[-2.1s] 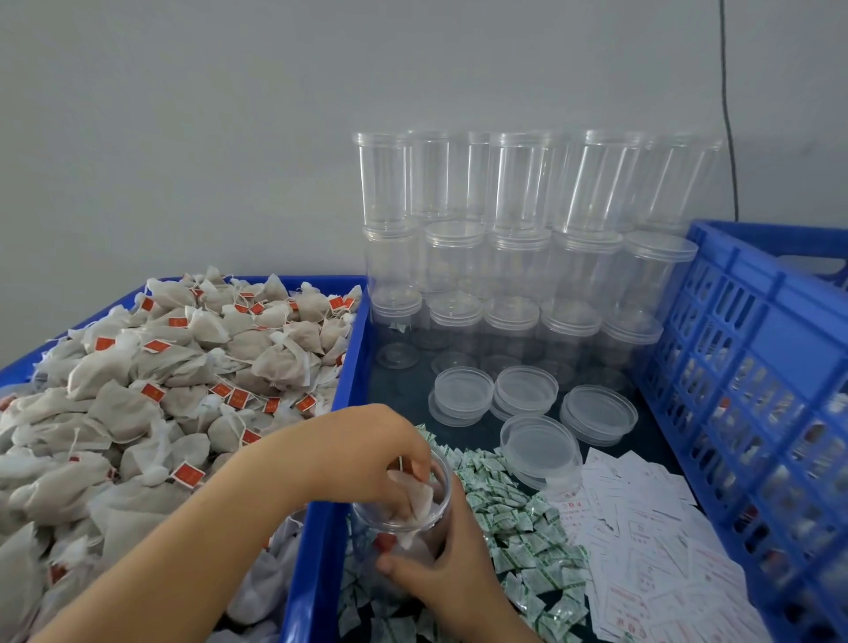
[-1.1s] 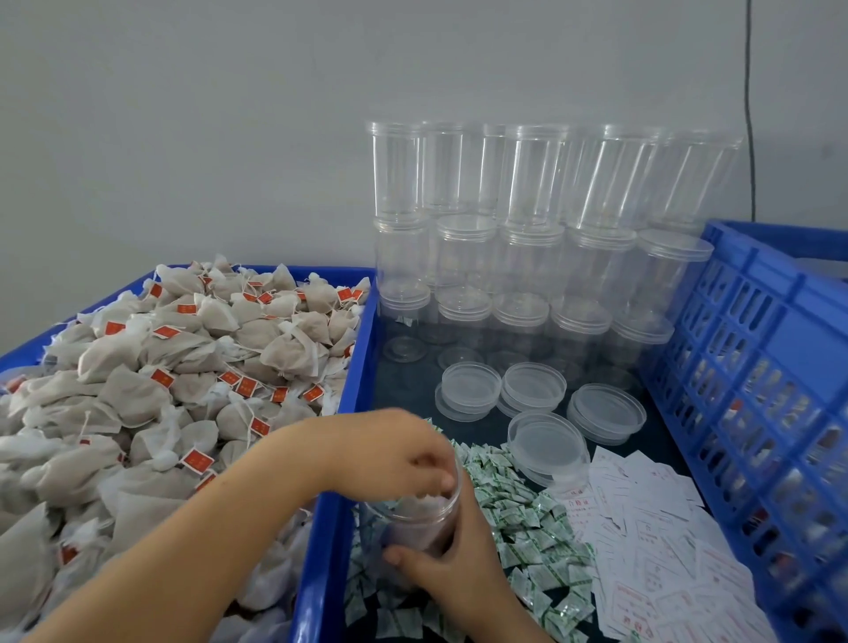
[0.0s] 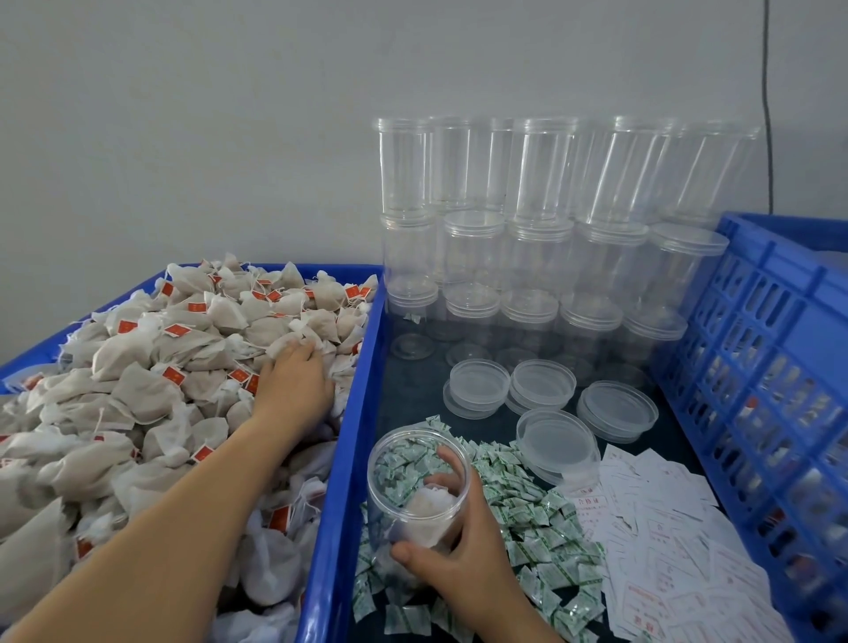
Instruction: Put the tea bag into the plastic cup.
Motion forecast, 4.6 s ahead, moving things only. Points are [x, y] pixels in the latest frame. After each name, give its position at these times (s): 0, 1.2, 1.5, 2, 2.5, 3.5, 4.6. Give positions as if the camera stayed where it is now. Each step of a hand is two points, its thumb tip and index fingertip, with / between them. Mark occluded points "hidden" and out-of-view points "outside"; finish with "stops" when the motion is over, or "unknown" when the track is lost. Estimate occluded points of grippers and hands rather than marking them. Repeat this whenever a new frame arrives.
white tea bag with red tag: [294, 347] [433, 424] [420, 454] [421, 488] [425, 505] stops
white tea bag with red tag: hidden [313, 359] [313, 359] [313, 359] [313, 359] [314, 359] [313, 342]
left hand: [330, 368]/[316, 343] [446, 403]/[457, 398] [441, 438]/[449, 433] [435, 455]/[433, 459] [426, 467]/[421, 480] [346, 400]/[339, 384] [333, 358]/[316, 347]
right hand: [380, 560]/[427, 449] [389, 552]/[430, 442] [386, 550]/[436, 449] [386, 541]/[425, 441] [379, 549]/[426, 441] [382, 567]/[424, 453] [382, 566]/[425, 454]

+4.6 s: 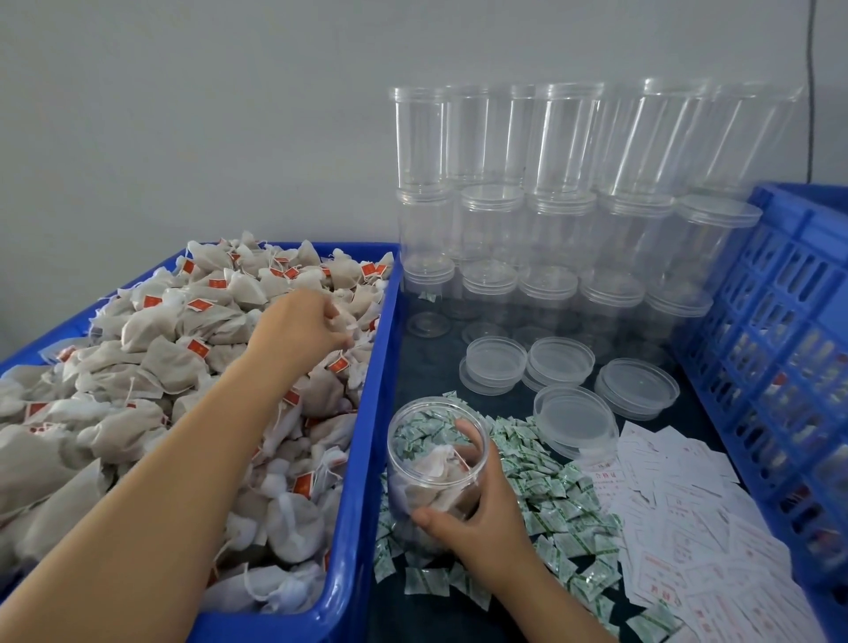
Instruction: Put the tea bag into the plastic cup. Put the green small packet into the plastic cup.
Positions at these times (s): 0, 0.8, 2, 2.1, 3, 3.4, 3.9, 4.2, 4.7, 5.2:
clear plastic cup: [436, 475] [435, 478] [436, 486] [434, 486] [438, 477] [436, 476] [441, 476] [436, 475] [456, 459] [518, 455]
white tea bag with red tag: [331, 316] [435, 395] [443, 478] [441, 484] [450, 463] [447, 461] [451, 461] [447, 463] [467, 465] [543, 464]
small green packet: hidden hidden hidden hidden hidden hidden [526, 425] [528, 397] [450, 423] [507, 437]
left hand: [351, 332]/[335, 321] [469, 381]/[461, 371] [464, 438]/[436, 451] [467, 446]/[438, 461] [526, 402]/[534, 400] [510, 446]/[517, 423] [527, 419]/[515, 418] [518, 379]/[504, 389] [444, 423]/[439, 448] [519, 402]/[503, 400]
right hand: [403, 531]/[444, 425] [400, 522]/[445, 421] [404, 512]/[442, 417] [401, 510]/[440, 419] [396, 528]/[456, 415] [395, 517]/[448, 407] [395, 512]/[448, 409] [398, 517]/[450, 413] [420, 510]/[465, 417] [476, 491]/[529, 404]

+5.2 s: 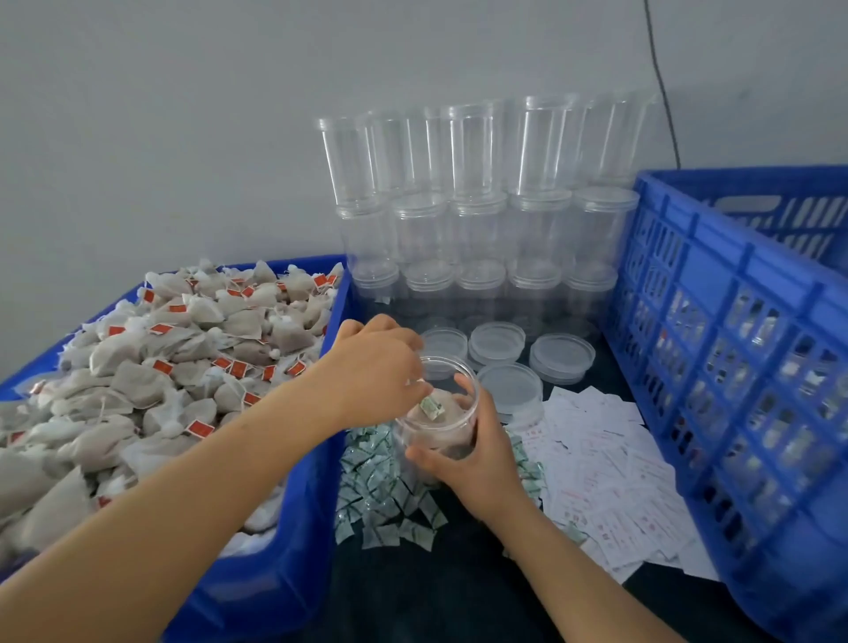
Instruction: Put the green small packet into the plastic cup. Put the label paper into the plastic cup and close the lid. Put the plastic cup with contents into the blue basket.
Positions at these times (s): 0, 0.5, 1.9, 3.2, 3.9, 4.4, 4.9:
clear plastic cup: [437, 418] [556, 419] [681, 451] [650, 456] [630, 459] [726, 229] outside
white tea bag with red tag: [444, 418] [561, 421] [688, 452] hidden hidden hidden hidden
small green packet: [431, 406] [545, 400] [668, 423] hidden hidden hidden hidden
white label paper: hidden hidden [578, 451] [642, 438] [607, 420] [724, 194] outside
left hand: [435, 376]/[428, 377] [487, 363]/[490, 374] [578, 454]/[574, 457] [635, 409]/[622, 389] [615, 485]/[588, 393] [700, 309]/[656, 224] [679, 301]/[675, 258]
right hand: [403, 450]/[446, 377] [518, 448]/[573, 382] [625, 486]/[724, 404] [592, 485]/[695, 406] [602, 468]/[589, 371] unknown

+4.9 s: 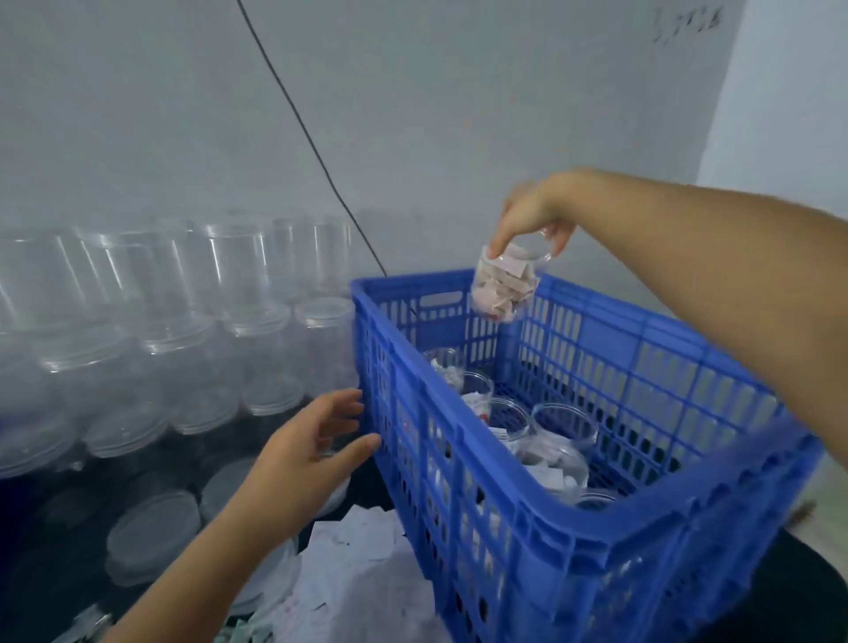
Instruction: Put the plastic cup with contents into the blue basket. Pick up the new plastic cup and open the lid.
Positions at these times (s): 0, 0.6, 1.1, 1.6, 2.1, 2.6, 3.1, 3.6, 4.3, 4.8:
clear plastic cup: [509, 276] [538, 406] [586, 452] [598, 447] hidden hidden hidden hidden hidden hidden
white label paper: [510, 266] [541, 407] [588, 461] hidden hidden hidden hidden hidden hidden hidden
clear plastic cup: [246, 269] [246, 269] [246, 269] [246, 269] [246, 269] [238, 265] [212, 285] [148, 574] [162, 600] [165, 618]
clear plastic lid: [236, 227] [236, 227] [236, 227] [236, 227] [236, 227] [232, 222] [251, 248] [173, 563] [234, 613] [214, 594]
left hand: [378, 437]/[369, 390] [384, 449]/[374, 411] [381, 465]/[376, 426] [369, 489]/[367, 447] [324, 482]/[321, 441] [213, 489]/[213, 449] [189, 452]/[173, 408] outside/[97, 559] outside/[162, 592] outside/[139, 537]
right hand: [490, 257]/[511, 225] [532, 407]/[514, 366] [580, 455]/[560, 412] [575, 428]/[545, 396] [379, 225]/[387, 224] [185, 237]/[235, 196] [191, 215]/[267, 198] [83, 565]/[141, 531] [212, 545]/outside [140, 560]/[149, 551]

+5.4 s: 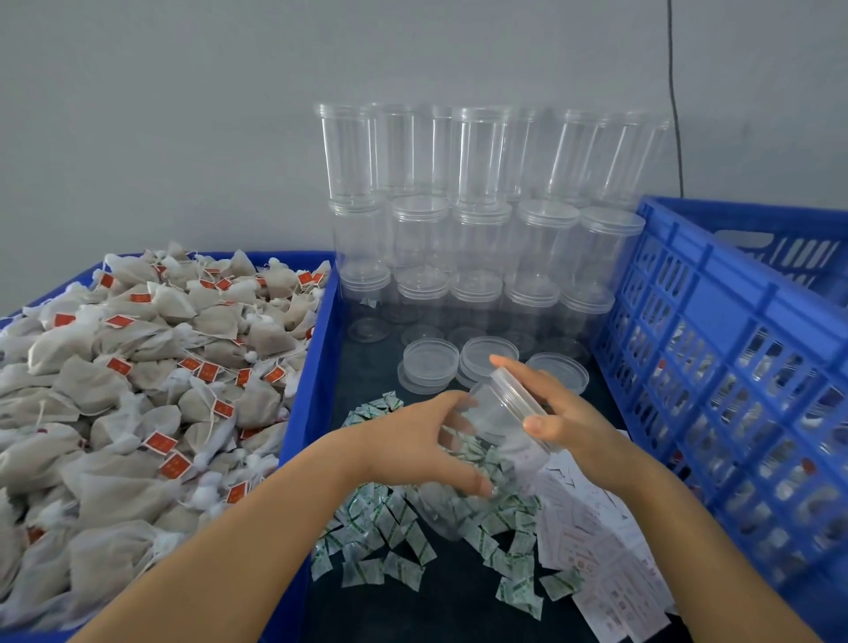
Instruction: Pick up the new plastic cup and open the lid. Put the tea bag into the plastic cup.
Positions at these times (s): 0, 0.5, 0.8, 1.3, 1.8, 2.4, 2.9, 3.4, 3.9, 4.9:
clear plastic cup: [480, 457] [497, 461] [489, 447] [476, 398] [490, 406] [448, 351] [448, 348] [442, 353] [426, 398] [395, 460]
clear plastic lid: [525, 408] [548, 395] [532, 388] [535, 400] [547, 392] [572, 344] [556, 367] stops
left hand: [492, 488]/[484, 399] [495, 443]/[521, 430] [495, 441]/[494, 399] [443, 433]/[499, 361] [488, 459]/[490, 347] [474, 395]/[410, 304] [477, 400]/[423, 317] [477, 403]/[421, 333] [375, 409]/[367, 325] [207, 415]/[222, 398]
right hand: [526, 420]/[488, 355] [574, 441]/[498, 355] [523, 353]/[502, 340] [539, 350]/[486, 398] [540, 367]/[505, 350] [550, 348]/[590, 332] [532, 375]/[579, 357] [477, 356]/[517, 305] [388, 430]/[434, 356] [362, 516]/[413, 415]

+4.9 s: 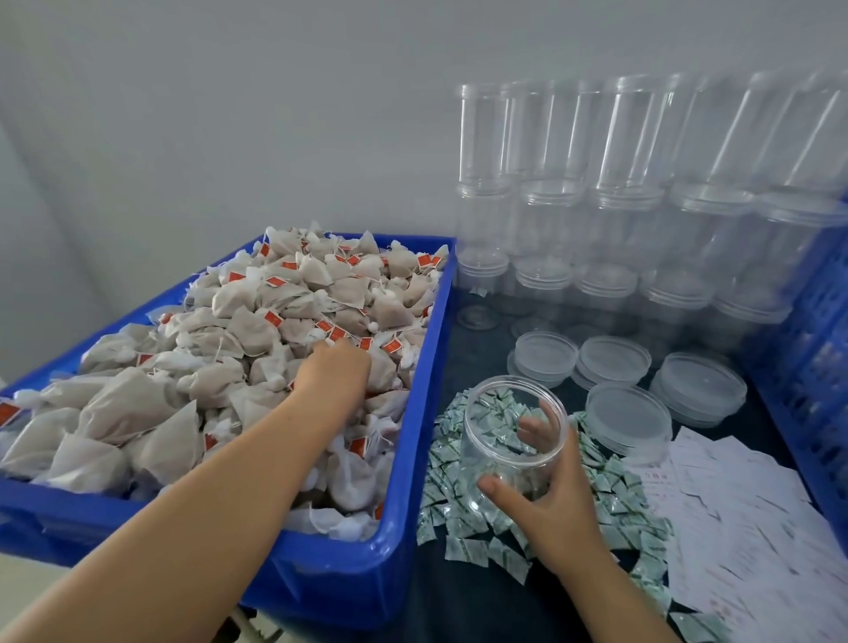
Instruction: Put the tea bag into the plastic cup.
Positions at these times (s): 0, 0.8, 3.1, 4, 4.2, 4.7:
white tea bag with red tag: hidden [330, 379] [504, 470] [509, 478] stops
white tea bag with red tag: hidden hidden hidden hidden [384, 368] [390, 327]
left hand: [335, 372]/[347, 360] [320, 360]/[329, 361] [537, 409]/[539, 420] [386, 375]/[387, 366] [383, 365]/[385, 362] [387, 330]/[388, 334]
right hand: [476, 490]/[537, 399] [475, 488]/[539, 397] [466, 479]/[515, 395] [472, 493]/[524, 400] stops

